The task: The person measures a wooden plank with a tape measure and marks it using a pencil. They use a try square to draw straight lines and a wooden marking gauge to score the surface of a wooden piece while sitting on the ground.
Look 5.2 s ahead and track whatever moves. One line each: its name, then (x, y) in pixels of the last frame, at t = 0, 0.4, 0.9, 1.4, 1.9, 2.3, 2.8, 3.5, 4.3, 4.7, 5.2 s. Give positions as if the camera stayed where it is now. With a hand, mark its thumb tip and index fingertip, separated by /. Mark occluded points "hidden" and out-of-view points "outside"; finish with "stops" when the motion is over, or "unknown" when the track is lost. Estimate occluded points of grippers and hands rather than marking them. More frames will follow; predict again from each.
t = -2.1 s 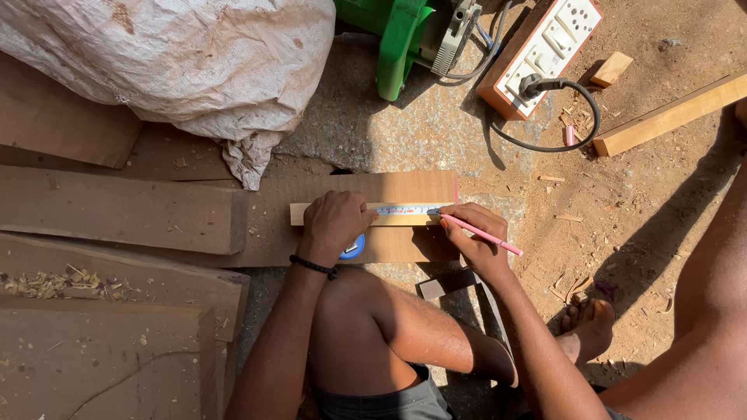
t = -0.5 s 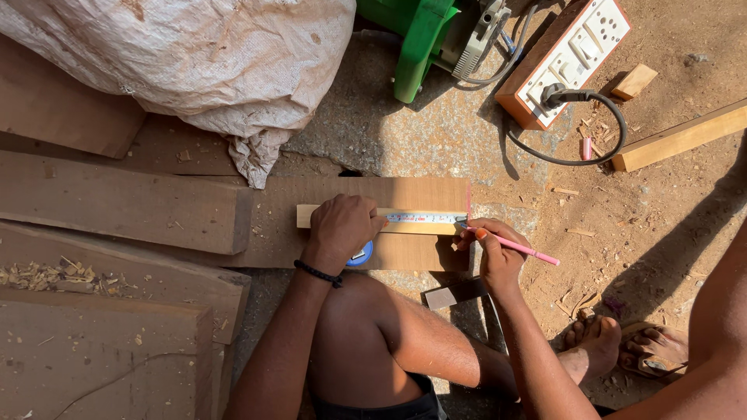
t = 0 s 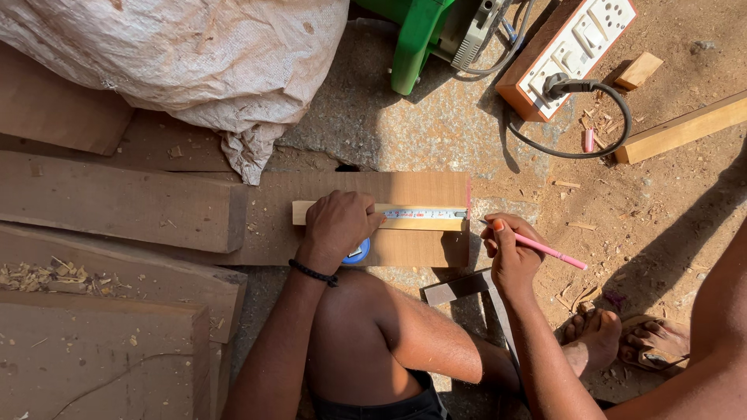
blue tape measure: (356, 250) (357, 252) (358, 254) (359, 259) (359, 261) (359, 261) (358, 261) (358, 261) (468, 313) (556, 348) (563, 287)
pink pen: (535, 245) (506, 247) (502, 249) (504, 246) (505, 245) (506, 244) (507, 243) (508, 241) (696, 408) (608, 376) (542, 368)
left hand: (383, 220)/(367, 221) (385, 222)/(369, 221) (385, 222)/(368, 225) (384, 224)/(369, 225) (384, 224)/(368, 229) (384, 224)/(368, 228) (385, 223)/(368, 225) (385, 223)/(369, 223) (542, 331)/(545, 261) (620, 348)/(625, 302) (536, 294)/(539, 252)
right hand: (499, 220)/(488, 218) (465, 227)/(466, 218) (460, 226)/(458, 222) (459, 226)/(458, 224) (458, 224)/(457, 224) (459, 224)/(458, 224) (461, 225)/(459, 224) (461, 222)/(459, 225) (676, 366)/(649, 341) (591, 366)/(600, 347) (525, 363)/(536, 351)

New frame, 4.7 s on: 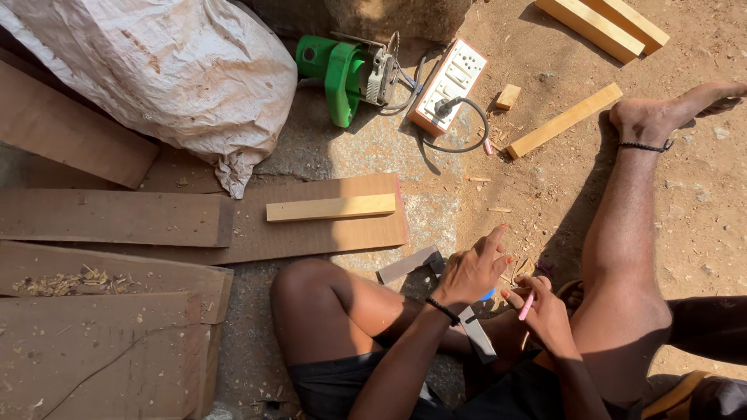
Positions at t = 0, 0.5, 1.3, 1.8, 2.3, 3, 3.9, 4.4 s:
light wooden strip: (330, 208) (330, 208) (339, 202) (325, 205) (325, 205) (324, 190) (327, 190) (334, 188)
blue tape measure: (487, 292) (485, 242) stops
pink pen: (528, 303) (481, 313) (498, 315) (499, 320) (396, 267) (390, 261) (417, 206) (411, 209)
metal try square: (447, 280) (441, 278) (458, 270) (460, 245) (381, 215) (375, 216) (376, 219) (374, 223)
left hand: (507, 258)/(498, 220) (434, 224)/(425, 189) (347, 214)/(337, 188) (419, 257)/(399, 221) (342, 200)/(344, 174) (345, 214)/(348, 178) (346, 214)/(353, 177) (343, 198)/(355, 174)
right hand: (512, 297)/(520, 283) (465, 310)/(476, 302) (475, 302)/(485, 313) (446, 307)/(452, 318) (385, 242)/(389, 250) (379, 237)/(385, 249) (395, 197)/(405, 176) (391, 201)/(396, 177)

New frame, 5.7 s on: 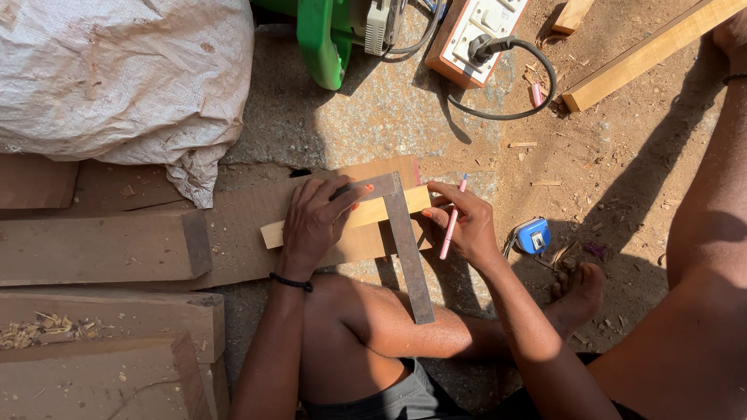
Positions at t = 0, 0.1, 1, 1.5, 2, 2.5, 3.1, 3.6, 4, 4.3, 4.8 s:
pink pen: (452, 220) (451, 221) (453, 224) (448, 224) (503, 214) (460, 223) (451, 219) (447, 221) (446, 222) (445, 224) (444, 237)
right hand: (424, 214)/(430, 185) (423, 212)/(427, 184) (426, 216)/(431, 186) (418, 216)/(430, 191) (504, 199)/(480, 167) (435, 202)/(433, 191) (425, 204)/(424, 194) (423, 207)/(422, 196) (422, 208)/(422, 198) (421, 209)/(421, 199) (416, 217)/(419, 212)

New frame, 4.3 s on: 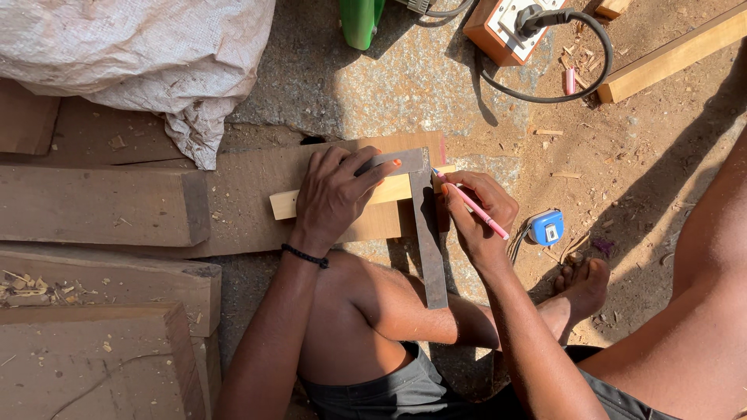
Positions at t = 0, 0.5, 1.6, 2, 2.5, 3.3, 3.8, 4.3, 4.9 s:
light wooden strip: (363, 191) (363, 192) (365, 193) (363, 203) (363, 203) (378, 195) (366, 166) (354, 196) (331, 218)
pink pen: (473, 205) (471, 219) (470, 239) (595, 232) (561, 289) (680, 353) (633, 340) (606, 327) (463, 249)
metal try square: (424, 195) (423, 195) (425, 196) (422, 199) (508, 283) (685, 299) (626, 287) (593, 276) (427, 215)
left hand: (373, 185)/(394, 162) (374, 184)/(393, 163) (381, 183)/(396, 162) (375, 186)/(381, 175) (448, 291)/(451, 297) (370, 181)/(388, 172) (372, 162)/(377, 143) (385, 218)/(380, 166) (390, 203)/(386, 165)
right hand: (447, 187)/(448, 177) (443, 196)/(446, 190) (443, 222)/(447, 218) (604, 222)/(595, 167) (542, 265)/(510, 240) (692, 310)/(659, 309) (639, 305)/(606, 306) (603, 284)/(562, 289) (443, 226)/(425, 223)

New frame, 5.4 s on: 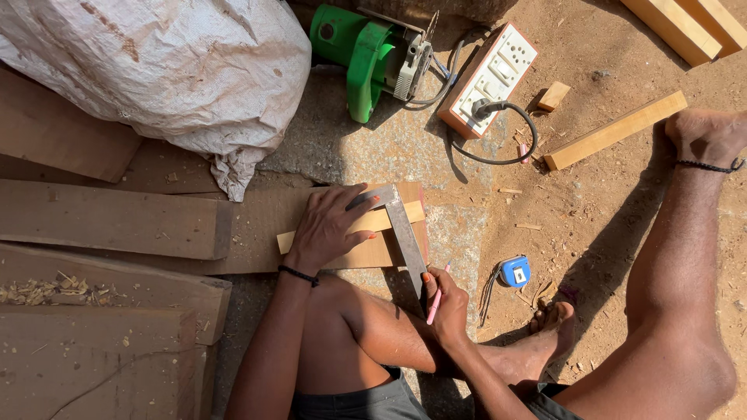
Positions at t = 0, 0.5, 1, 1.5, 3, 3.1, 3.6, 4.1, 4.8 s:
right hand: (425, 279)/(428, 272) (427, 283)/(429, 294) stops

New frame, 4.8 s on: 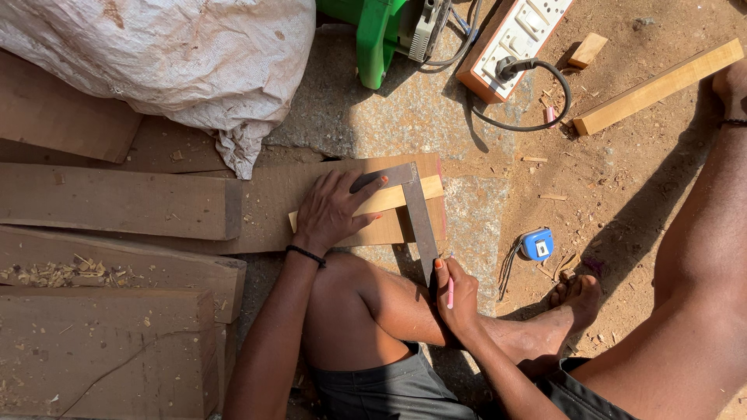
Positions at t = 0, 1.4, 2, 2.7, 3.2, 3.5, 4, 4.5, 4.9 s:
pink pen: (451, 287) (465, 213) (461, 211) (472, 248) (502, 280) (460, 289) (438, 279) (435, 273) (482, 276)
metal try square: (417, 204) (419, 204) (419, 205) (418, 204) (416, 207) (412, 209) (410, 203) (413, 200) (474, 195)
left hand: (378, 219)/(384, 176) (376, 219)/(386, 176) (378, 219)/(386, 176) (373, 219)/(386, 175) (371, 220)/(383, 177) (371, 219)/(380, 178) (370, 216)/(376, 174) (373, 215)/(380, 173) (373, 219)/(361, 190)
right hand: (439, 262)/(442, 276) (444, 198)/(443, 194) (441, 192)/(442, 188) (448, 226)/(452, 227) (489, 252)/(478, 242) (436, 271)/(445, 258) (411, 268)/(425, 269) (412, 260)/(422, 256) (470, 255)/(470, 261)

